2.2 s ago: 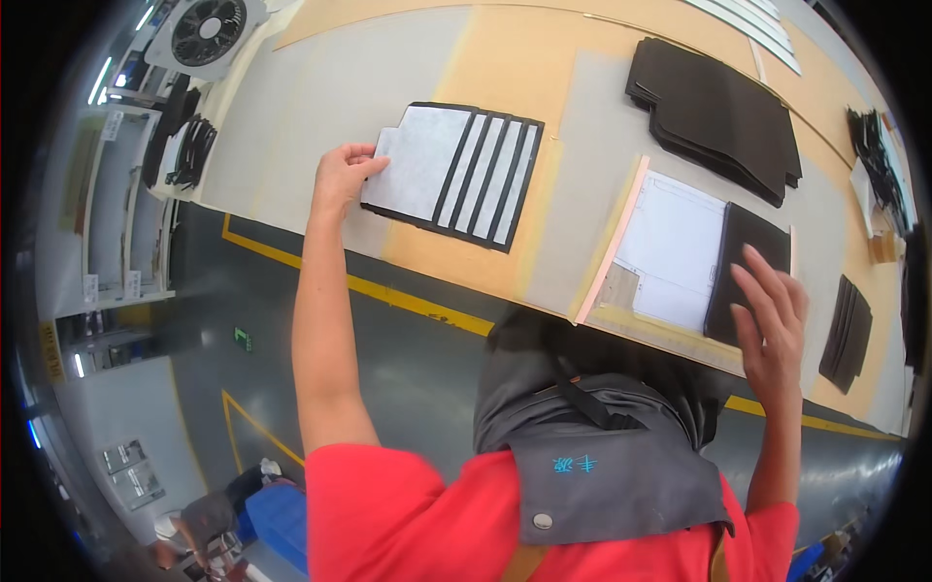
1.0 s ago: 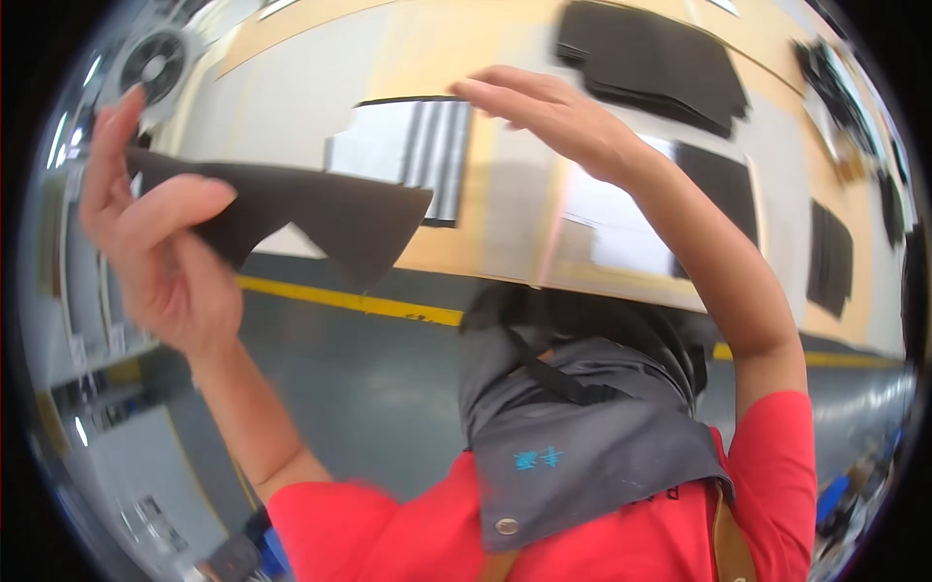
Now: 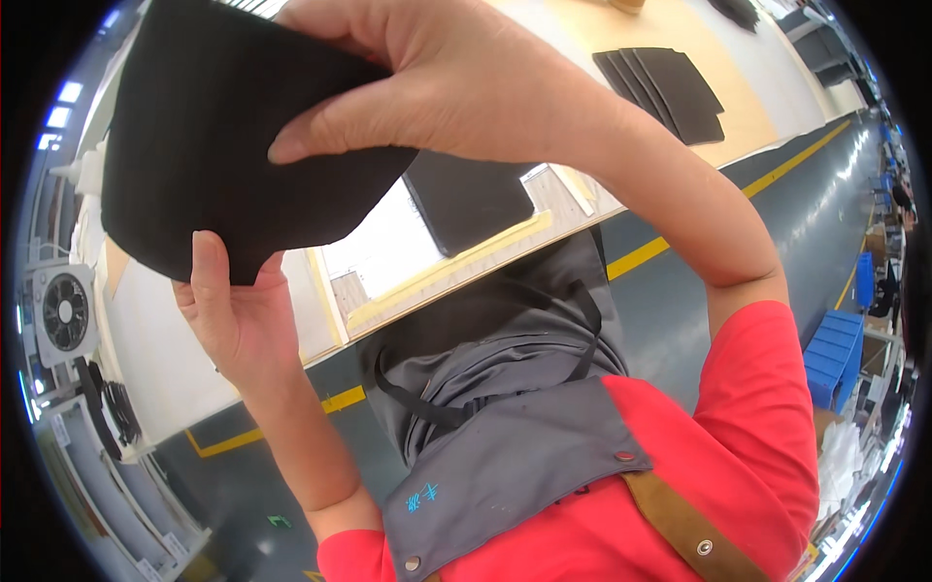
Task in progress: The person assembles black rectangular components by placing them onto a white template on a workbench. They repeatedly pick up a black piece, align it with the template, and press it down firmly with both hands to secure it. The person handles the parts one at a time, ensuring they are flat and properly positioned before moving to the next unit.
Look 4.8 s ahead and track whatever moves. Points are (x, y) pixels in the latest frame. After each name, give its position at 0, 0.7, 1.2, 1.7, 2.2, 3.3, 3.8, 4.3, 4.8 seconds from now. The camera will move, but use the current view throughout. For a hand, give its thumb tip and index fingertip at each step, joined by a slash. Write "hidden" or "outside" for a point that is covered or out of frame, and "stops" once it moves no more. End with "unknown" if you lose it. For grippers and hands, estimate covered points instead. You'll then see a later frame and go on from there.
black notched panel with white striped backing: (240, 138) (188, 204) (176, 283) (279, 178) (281, 166) (266, 241) (332, 233) (339, 230) (312, 219)
left hand: (191, 246)/(185, 202) (216, 266)/(103, 293) (190, 340)/(95, 354) (292, 243)/(245, 205) (273, 235)/(230, 197) (251, 266)/(239, 251) (315, 249)/(310, 237) (320, 247)/(313, 230) (305, 240)/(297, 222)
right hand: (294, 150)/(269, 86) (337, 220)/(248, 127) (280, 241)/(191, 184) (377, 180)/(350, 136) (385, 170)/(348, 116) (516, 215)/(483, 184) (516, 238)/(484, 205) (518, 240)/(484, 206) (495, 234)/(464, 192)

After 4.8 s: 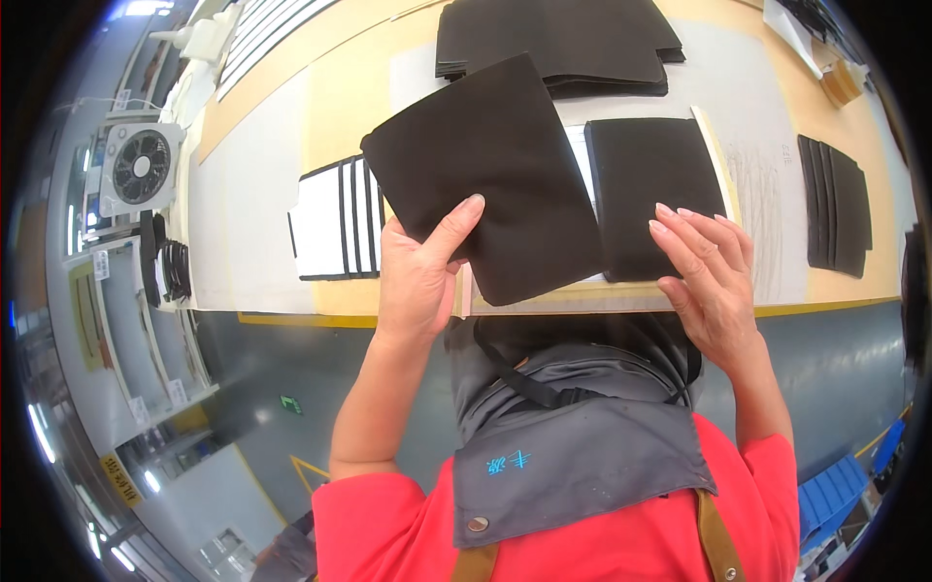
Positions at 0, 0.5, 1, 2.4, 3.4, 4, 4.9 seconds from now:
black notched panel with white striped backing: (488, 180) (514, 189) (526, 196) (537, 200) stops
left hand: (474, 203)/(466, 175) (494, 202)/(487, 180) (507, 200)/(502, 186) (520, 203)/(511, 192) (518, 205)/(510, 195) (520, 203)/(509, 193) (528, 201)/(516, 193)

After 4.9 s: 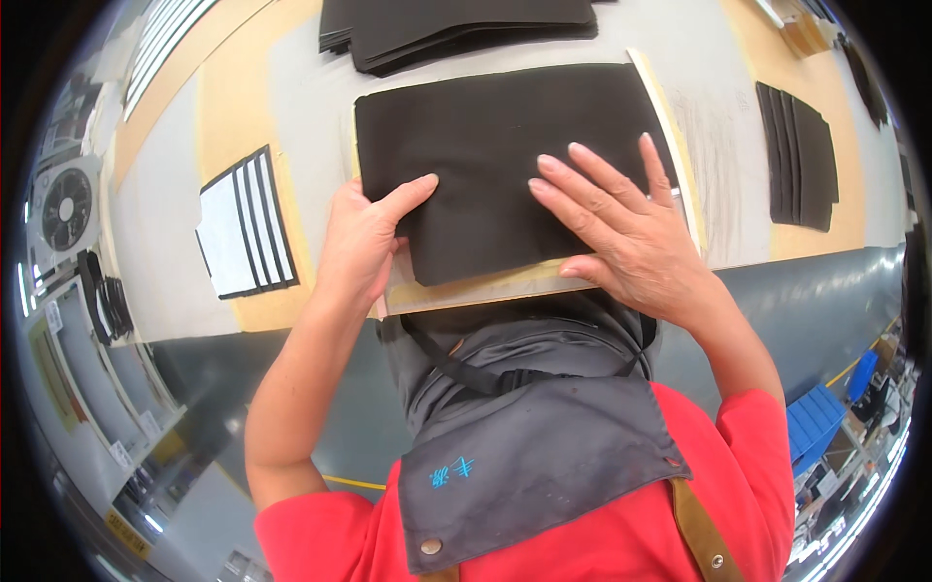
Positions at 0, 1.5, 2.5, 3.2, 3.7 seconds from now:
black notched panel with white striped backing: (444, 175) (463, 170) (466, 171) (459, 173) (449, 172)
left hand: (435, 176)/(424, 167) (407, 193)/(384, 174) (405, 193)/(383, 173) (422, 181)/(386, 160) (380, 171)/(377, 165)

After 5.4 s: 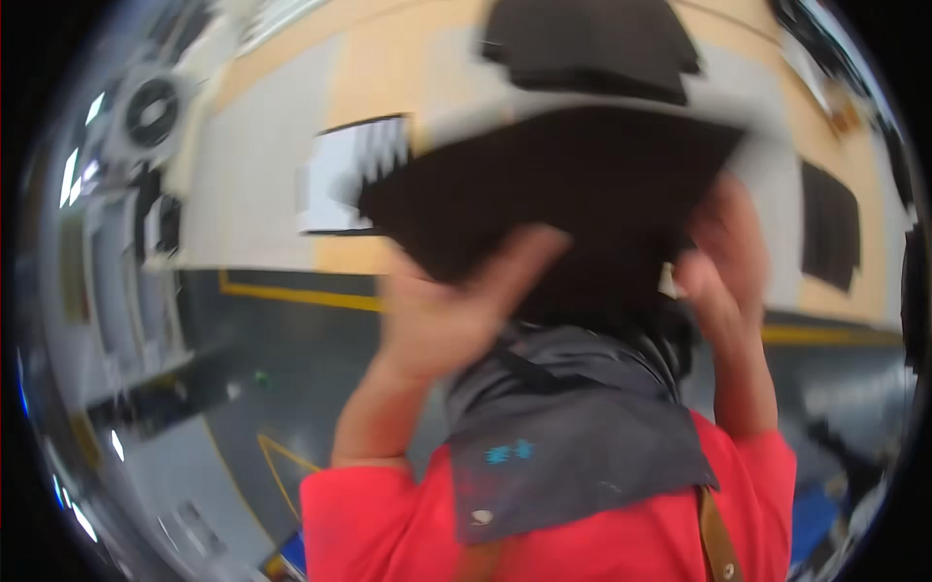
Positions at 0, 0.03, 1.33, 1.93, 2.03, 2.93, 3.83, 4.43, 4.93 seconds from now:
black notched panel with white striped backing: (546, 204) (538, 184) (579, 166) (578, 168) (578, 167) (578, 170) stops
left hand: (554, 239)/(557, 200) (530, 218)/(524, 189) (547, 166)/(546, 153) (551, 166)/(544, 154) (550, 164)/(543, 152) (556, 163)/(546, 156) (558, 164)/(542, 160) (563, 169)/(549, 161) (564, 177)/(549, 167)
right hand: (685, 258)/(683, 174) (689, 240)/(678, 138) (645, 261)/(656, 195) unknown

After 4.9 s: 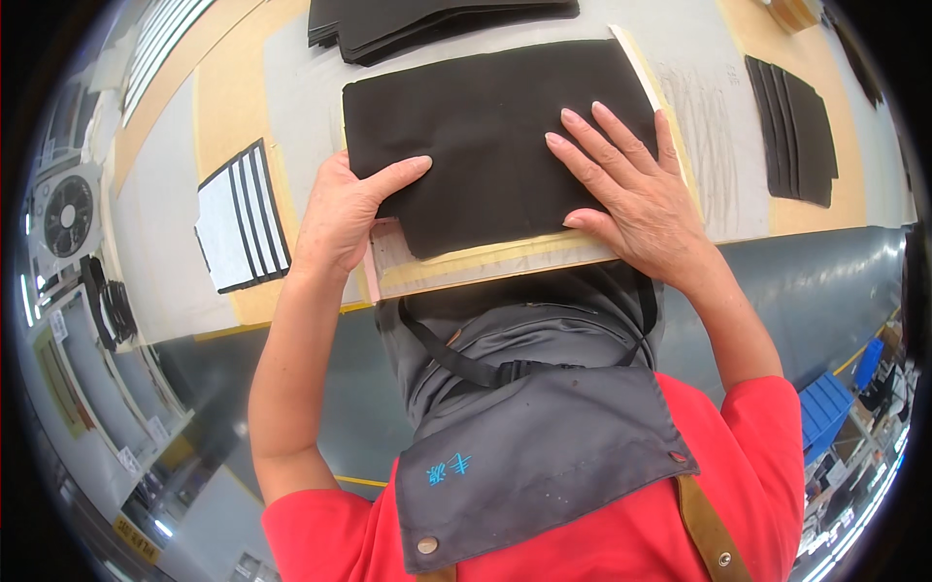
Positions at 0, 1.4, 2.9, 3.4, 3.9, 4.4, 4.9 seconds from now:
left hand: (428, 160)/(415, 150) (382, 171)/(366, 142) (462, 217)/(397, 143) (483, 178)/(466, 107) (498, 139)/(504, 86) (515, 197)/(489, 124) (507, 201)/(483, 127)

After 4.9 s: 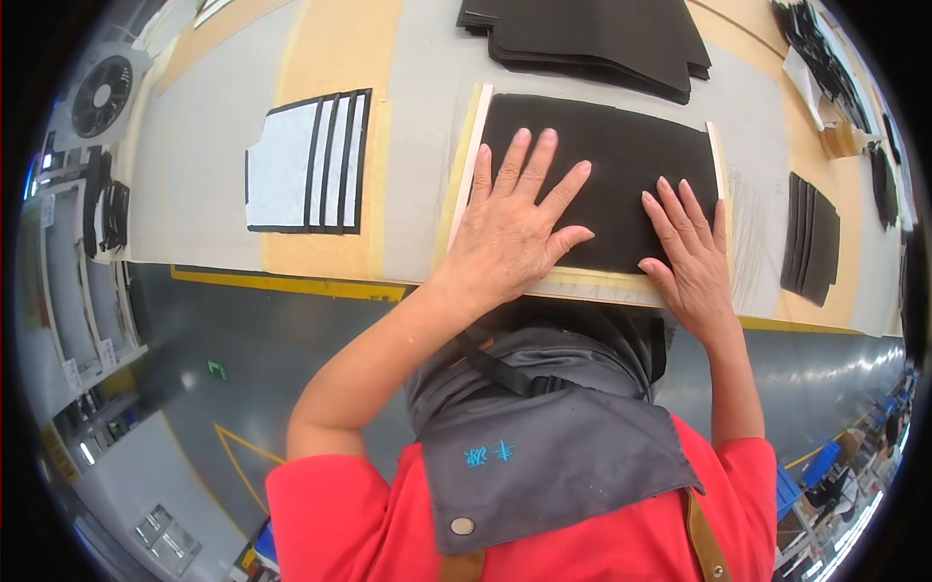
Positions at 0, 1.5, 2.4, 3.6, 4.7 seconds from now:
left hand: (583, 235)/(586, 165) (558, 297)/(596, 264) (584, 331)/(612, 276) (566, 303)/(596, 258) (572, 159)/(606, 138)
right hand: (638, 262)/(646, 196) (615, 301)/(619, 239) (613, 202)/(606, 131) (618, 176)/(601, 129) (615, 194)/(605, 163)

